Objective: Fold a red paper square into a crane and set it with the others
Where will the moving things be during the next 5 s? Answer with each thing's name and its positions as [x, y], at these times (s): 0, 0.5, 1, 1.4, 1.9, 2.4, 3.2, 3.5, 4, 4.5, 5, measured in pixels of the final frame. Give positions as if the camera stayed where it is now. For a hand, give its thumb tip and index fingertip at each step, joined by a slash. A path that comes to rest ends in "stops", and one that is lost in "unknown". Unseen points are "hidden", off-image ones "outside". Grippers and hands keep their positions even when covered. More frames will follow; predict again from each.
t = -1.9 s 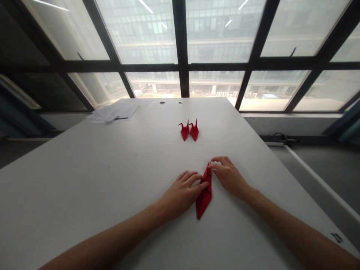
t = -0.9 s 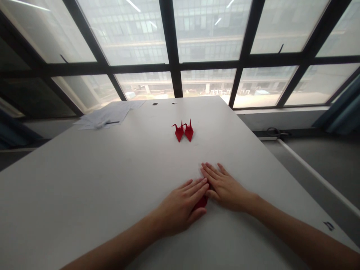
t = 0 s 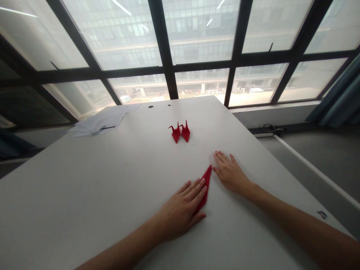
red folded origami paper: [204, 191] [200, 184] [200, 192] [200, 209] [200, 208] [199, 213] [202, 217] [204, 218] [204, 216] [202, 206] [198, 182]
left hand: [205, 216]/[211, 188] [198, 198]/[204, 178] [195, 184]/[197, 168] [195, 179]/[199, 184] [195, 180]/[196, 183] [194, 179]/[195, 186] [193, 177]/[192, 183] [190, 176]/[191, 182] [198, 184]/[199, 191] [182, 167]/[190, 171] [199, 182]/[198, 187]
right hand: [214, 166]/[212, 155] [205, 171]/[205, 170] [204, 171]/[202, 173] [196, 183]/[193, 187] [194, 184]/[194, 193] [192, 190]/[202, 199] [192, 192]/[202, 200] [191, 194]/[204, 201] [193, 190]/[201, 200] [195, 183]/[199, 192] [202, 171]/[199, 172]

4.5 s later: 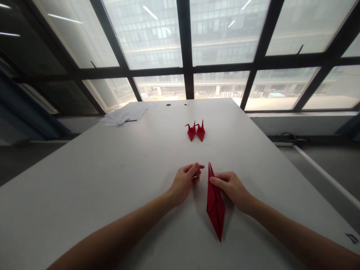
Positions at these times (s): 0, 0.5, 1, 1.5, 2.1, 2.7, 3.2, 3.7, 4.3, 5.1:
red folded origami paper: [215, 202] [212, 180] [219, 173] [210, 171] [214, 170] [214, 158] [202, 145] [206, 147] stops
left hand: [199, 162]/[204, 168] [213, 179]/[212, 184] [203, 168]/[207, 173] [210, 177]/[205, 171] [209, 176]/[204, 173] [211, 165]/[209, 167] [200, 150]/[200, 151] [197, 152]/[201, 147] [201, 157]/[204, 149] [202, 158]/[200, 155]
right hand: [210, 179]/[213, 189] [217, 169]/[213, 171] [223, 173]/[217, 169] [213, 170]/[210, 170] [215, 174]/[213, 171] [215, 162]/[212, 162] [203, 148]/[203, 149] [208, 146]/[206, 147] [209, 145]/[205, 146] [205, 150]/[205, 148]

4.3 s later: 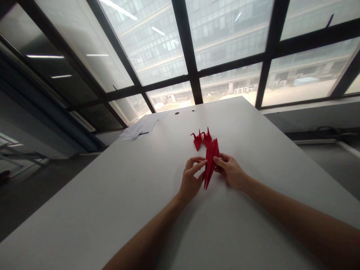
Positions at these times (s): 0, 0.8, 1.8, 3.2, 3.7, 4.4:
red folded origami paper: [211, 160] [213, 160] [211, 162] [212, 164] [210, 167] [209, 170]
right hand: [214, 157]/[211, 157] [210, 163]/[211, 159] [208, 166]/[208, 163] [212, 164]/[209, 162] [210, 170]/[205, 167] [208, 176]/[206, 173]

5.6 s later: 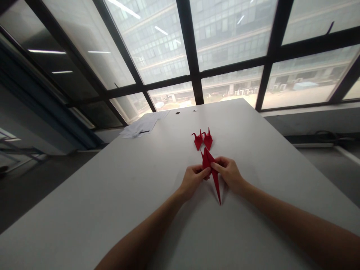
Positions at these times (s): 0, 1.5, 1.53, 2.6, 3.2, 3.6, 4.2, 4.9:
red folded origami paper: [210, 165] [199, 160] [200, 160] [207, 164] [207, 165] [207, 162] [209, 165] [211, 169]
left hand: [211, 168]/[211, 174] [206, 164]/[205, 162] [206, 164]/[205, 162] [212, 170]/[215, 170] [214, 174]/[213, 174] [210, 168]/[212, 169] [208, 165]/[210, 166] [211, 168]/[210, 174]

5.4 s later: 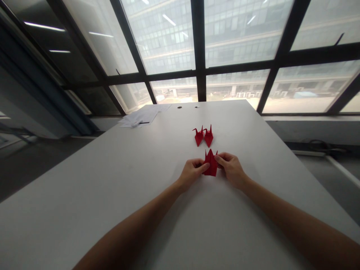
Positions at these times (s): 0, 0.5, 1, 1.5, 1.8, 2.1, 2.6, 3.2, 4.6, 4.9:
left hand: [211, 163]/[211, 167] [212, 166]/[212, 169] [212, 167]/[213, 168] [213, 169]/[214, 171] [212, 166]/[212, 168] [202, 156]/[204, 156] [205, 159]/[204, 156] [204, 161]/[202, 161] [201, 156]/[204, 155] [206, 159]/[204, 164]
right hand: [214, 157]/[215, 159] [213, 160]/[213, 160] [213, 159]/[215, 161] [212, 159]/[214, 162] [211, 159]/[210, 159] [207, 165]/[208, 166] [208, 168]/[206, 166] [209, 165]/[208, 162] [210, 166]/[210, 166] [210, 166]/[209, 166]

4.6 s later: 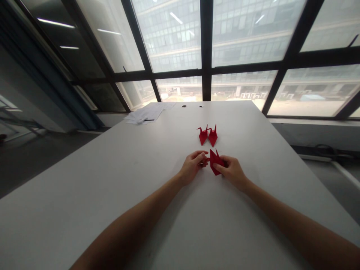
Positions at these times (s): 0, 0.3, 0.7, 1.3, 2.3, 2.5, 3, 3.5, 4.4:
red folded origami paper: [216, 163] [216, 163] [217, 161] [216, 161] [215, 163] [215, 163] [215, 163] [215, 158] [211, 156]
left hand: [206, 154]/[208, 154] [210, 157]/[208, 162] [209, 157]/[207, 156] [207, 156]/[208, 157] [210, 159]/[209, 163] [209, 159]/[207, 164] [208, 158]/[207, 163] [214, 163]/[211, 164] [213, 161]/[213, 161]
right hand: [214, 164]/[213, 165] [213, 165]/[213, 165] [214, 161]/[213, 161] [213, 163]/[213, 162] [212, 165]/[211, 163] [212, 165]/[211, 163] [212, 165]/[211, 163] [216, 158]/[214, 157] [216, 160]/[218, 157]

